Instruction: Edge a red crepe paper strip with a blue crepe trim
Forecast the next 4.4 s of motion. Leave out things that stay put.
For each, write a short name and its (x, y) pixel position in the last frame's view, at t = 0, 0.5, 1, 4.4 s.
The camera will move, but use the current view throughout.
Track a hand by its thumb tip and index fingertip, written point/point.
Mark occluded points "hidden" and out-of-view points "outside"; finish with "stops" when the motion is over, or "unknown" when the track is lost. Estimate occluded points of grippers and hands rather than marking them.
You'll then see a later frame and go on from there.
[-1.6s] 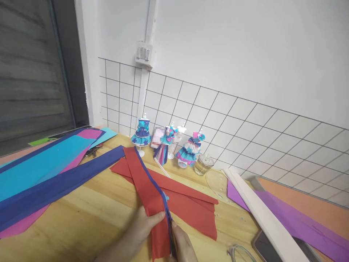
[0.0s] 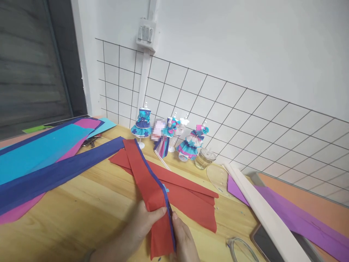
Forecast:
right hand: (174, 211)/(161, 211) (166, 233)/(168, 216) (168, 225)/(166, 214) (175, 213)/(165, 212)

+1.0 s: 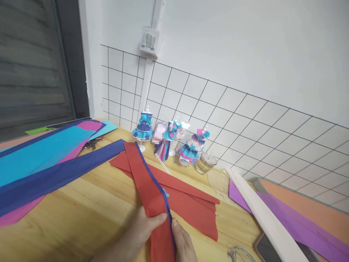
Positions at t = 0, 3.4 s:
right hand: (168, 232)/(167, 220) (175, 220)/(165, 218)

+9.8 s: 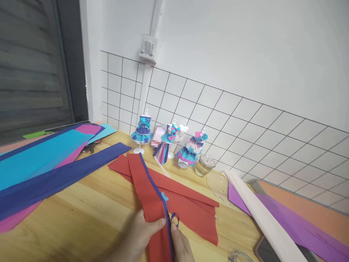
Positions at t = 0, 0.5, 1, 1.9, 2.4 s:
left hand: (169, 218)/(167, 203) (169, 219)/(167, 201) (169, 219)/(167, 201) (163, 209)/(164, 199) (167, 216)/(166, 198)

